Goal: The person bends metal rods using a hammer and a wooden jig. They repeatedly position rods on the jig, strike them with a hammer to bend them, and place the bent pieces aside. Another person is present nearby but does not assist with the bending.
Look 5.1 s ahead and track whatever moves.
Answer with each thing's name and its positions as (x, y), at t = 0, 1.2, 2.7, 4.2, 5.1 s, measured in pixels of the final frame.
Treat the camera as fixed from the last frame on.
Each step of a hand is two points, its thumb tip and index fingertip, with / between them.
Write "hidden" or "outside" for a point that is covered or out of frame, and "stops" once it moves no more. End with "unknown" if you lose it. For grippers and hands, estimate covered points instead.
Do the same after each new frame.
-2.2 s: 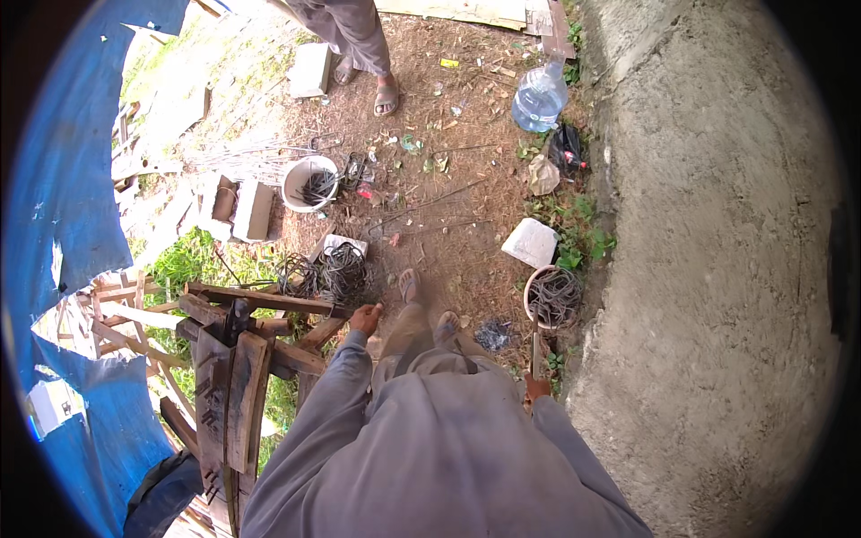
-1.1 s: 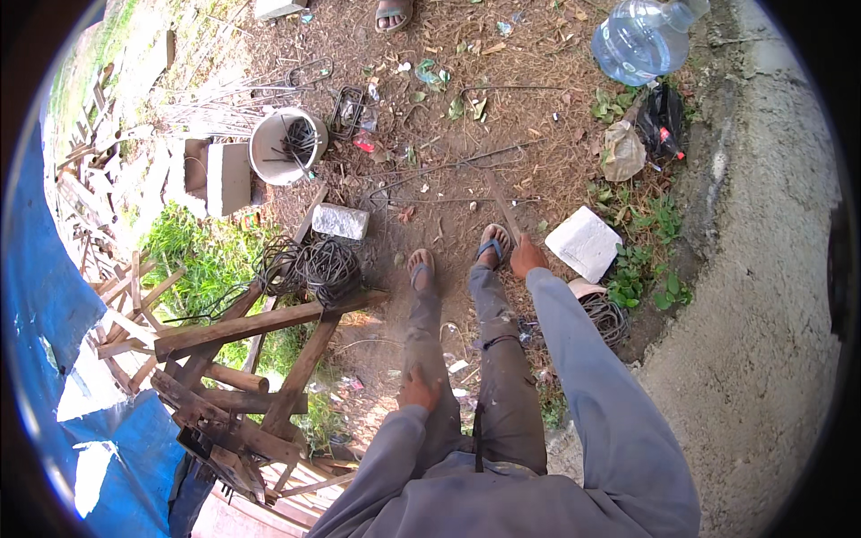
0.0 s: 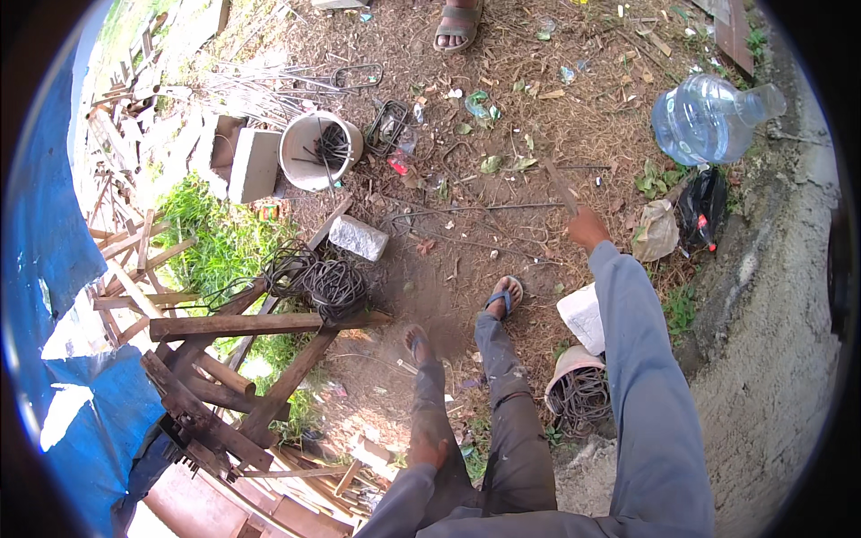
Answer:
long flat metal bending bar: (566, 196) (542, 188) (537, 173) (542, 156) (333, 165)
thin steel rod: hidden hidden hidden (295, 121) (229, 385)
left hand: (448, 441)/(422, 427) (425, 387)/(400, 364) (356, 213)/(364, 215) (273, 100)/(278, 96) (308, 437)/(300, 425)
right hand: (572, 222)/(578, 214) (553, 220)/(555, 196) (548, 195)/(556, 183) (551, 164)/(560, 161) (386, 193)/(397, 166)

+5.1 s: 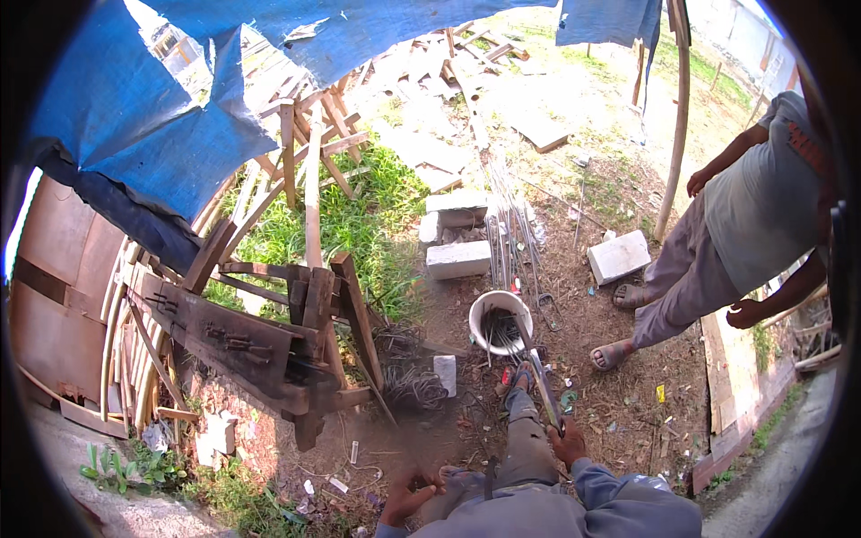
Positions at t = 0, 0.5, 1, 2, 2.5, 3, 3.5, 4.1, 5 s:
long flat metal bending bar: (543, 393) (439, 403) (367, 371) (320, 446) (333, 433) (333, 442) (319, 446) (307, 437) (324, 468)
thin steel rod: (381, 401) (257, 452) (256, 409) (241, 342) (245, 335) (259, 334) (259, 334) (258, 333) (239, 332)
left hand: (433, 489)/(433, 479) (285, 525)/(292, 528) (234, 462)/(232, 461) (202, 323)/(208, 321) (204, 312)/(210, 309) (225, 317)/(232, 313) (226, 315)/(233, 311) (227, 315)/(236, 309) (211, 313)/(212, 310)
right hand: (550, 432)/(560, 426) (449, 451)/(458, 449) (372, 427)/(384, 431) (296, 478)/(307, 490) (312, 470)/(325, 484) (314, 480)/(329, 497) (296, 481)/(316, 496) (282, 470)/(297, 489) (282, 460)/(281, 470)

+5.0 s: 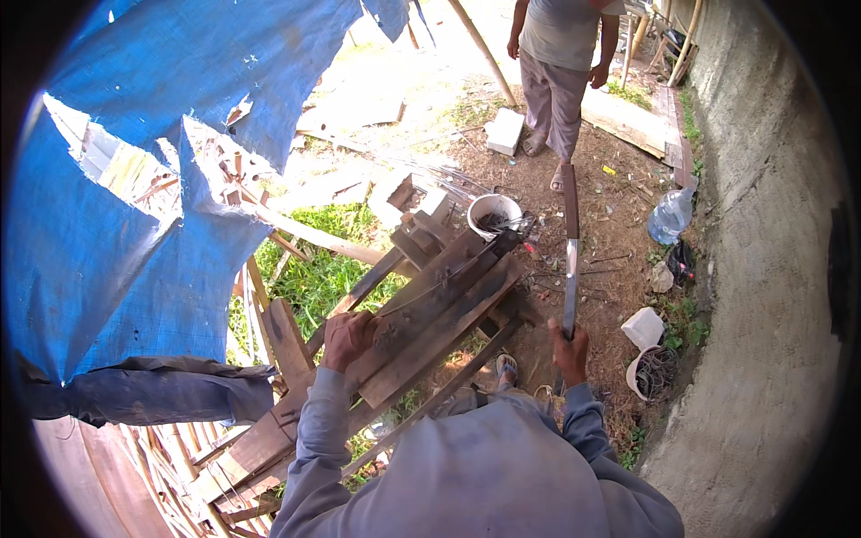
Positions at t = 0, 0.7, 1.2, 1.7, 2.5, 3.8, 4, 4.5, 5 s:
long flat metal bending bar: (572, 269) (498, 246) (530, 268) (554, 228) (534, 275) (524, 300) (522, 311) (533, 290) (524, 305)
thin steel rod: (420, 295) (432, 220) (467, 324) (434, 293) (423, 292) (419, 297) (422, 293) (414, 299) (412, 296)
left hand: (376, 319)/(371, 323) (480, 297)/(498, 293) (407, 307)/(396, 293) (387, 327)/(382, 332) (369, 313)/(360, 321) (372, 314)/(362, 317) (371, 313)/(358, 318) (363, 320)/(349, 326) (359, 314)/(345, 321)
right hand: (550, 324)/(555, 340) (491, 320)/(492, 316) (546, 342)/(548, 338) (554, 297)/(559, 294) (549, 323)/(560, 326) (546, 341)/(565, 355) (536, 348)/(555, 365) (562, 320)/(581, 327) (545, 340)/(562, 353)

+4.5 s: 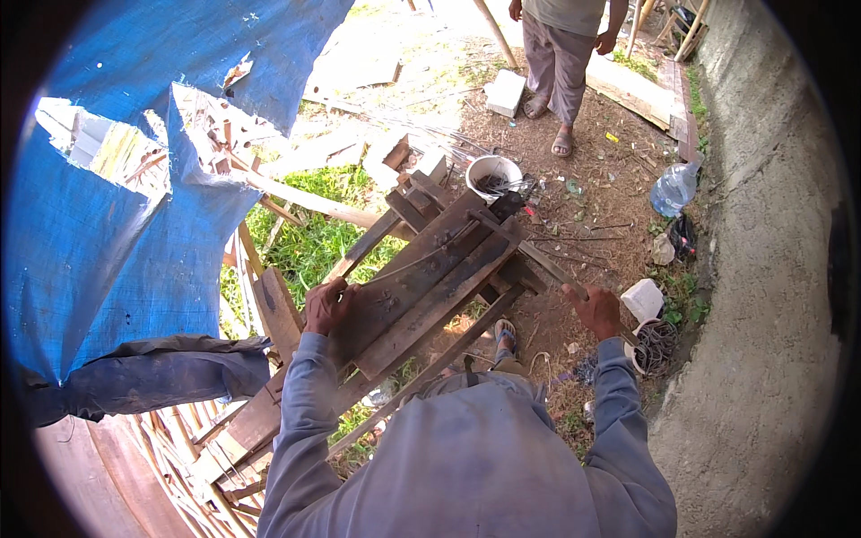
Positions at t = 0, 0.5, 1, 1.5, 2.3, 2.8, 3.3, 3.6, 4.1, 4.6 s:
long flat metal bending bar: (535, 256) (525, 271) (520, 277) (535, 258) (541, 261) (529, 270) (518, 279) (564, 254) (519, 250) (434, 311)
thin steel rod: (410, 264) (408, 260) (406, 260) (415, 255) (424, 255) (427, 252) (431, 248) (427, 251) (366, 284) (378, 329)
left hand: (357, 288)/(342, 295) (353, 282)/(339, 289) (353, 282)/(339, 290) (370, 279)/(356, 283) (397, 272)/(389, 277) (391, 271)/(380, 280) (393, 273)/(380, 278) (382, 282)/(371, 279) (371, 361)/(375, 370) (395, 395)/(404, 397)
right hand: (565, 289)/(584, 296) (547, 308)/(564, 322) (529, 324)/(547, 341) (551, 302)/(566, 319) (562, 296)/(580, 304) (548, 309)/(567, 323) (526, 321)/(541, 336) (563, 300)/(570, 314) (551, 296)/(557, 308) (489, 323)/(494, 312)

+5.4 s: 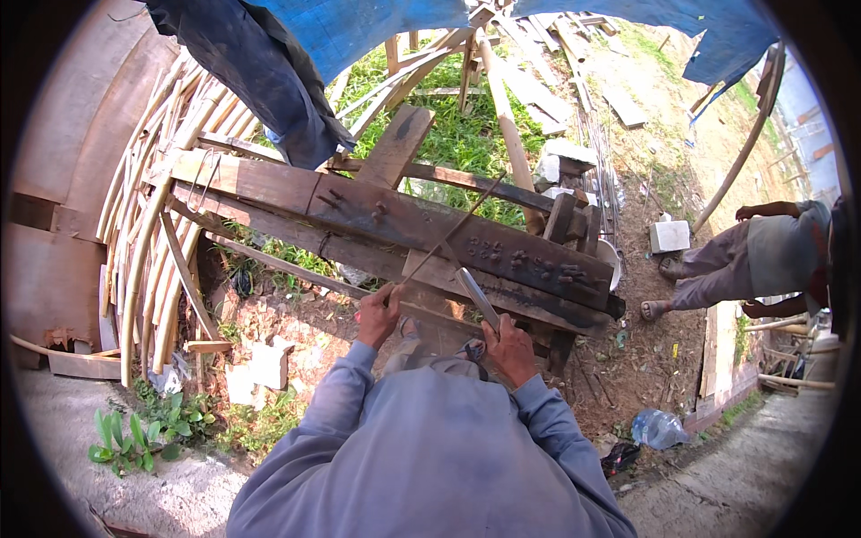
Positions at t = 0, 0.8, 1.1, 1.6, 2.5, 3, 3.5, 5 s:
long flat metal bending bar: (474, 288) (477, 289) (484, 285) (463, 243) (596, 278) (477, 289) (478, 277) (496, 279)
thin steel rod: (448, 235) (439, 250) (430, 259) (423, 219) (447, 244) (455, 241) (452, 241) (415, 254)
left hand: (401, 289)/(399, 292) (390, 311)/(390, 314) (382, 319)/(382, 327) (442, 278)/(461, 287) (375, 266)/(368, 269) (389, 258)/(385, 261) (381, 261)/(379, 263) (340, 278)/(334, 289)
right hand: (486, 328)/(500, 330) (486, 327)/(501, 327) (489, 325)/(505, 329) (457, 320)/(465, 302) (578, 325)/(571, 333) (481, 337)/(496, 339) (476, 324)/(491, 328) (490, 319)/(504, 328)

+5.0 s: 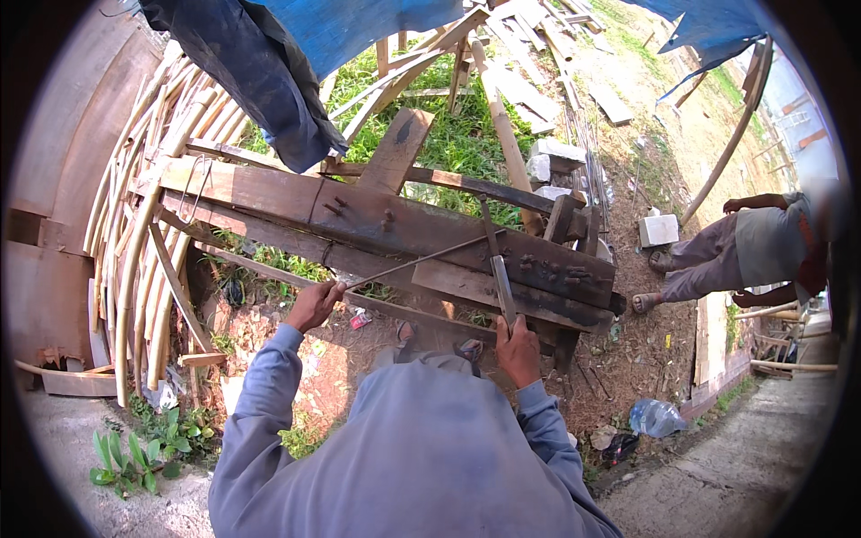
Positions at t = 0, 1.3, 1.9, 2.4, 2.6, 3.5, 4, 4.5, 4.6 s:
long flat metal bending bar: (502, 281) (472, 284) (483, 288) (483, 294) (498, 306) (586, 377) stops
thin steel rod: (420, 260) (462, 241) (447, 248) (419, 254) (429, 263) (534, 261) stops
left hand: (344, 288)/(337, 298) (388, 265)/(373, 268) (366, 284)/(352, 288) (334, 286)/(323, 292) (336, 282)/(327, 290) (460, 240)/(445, 239) (458, 241)/(441, 241) (457, 243)/(460, 223) (458, 247)/(459, 228)
right hand: (499, 321)/(512, 328) (477, 330)/(492, 331) (486, 331)/(500, 336) (486, 334)/(499, 341) (497, 350)/(505, 353) (552, 404)/(545, 413) (553, 396)/(546, 401) (552, 402)/(545, 410) (556, 405)/(551, 413)

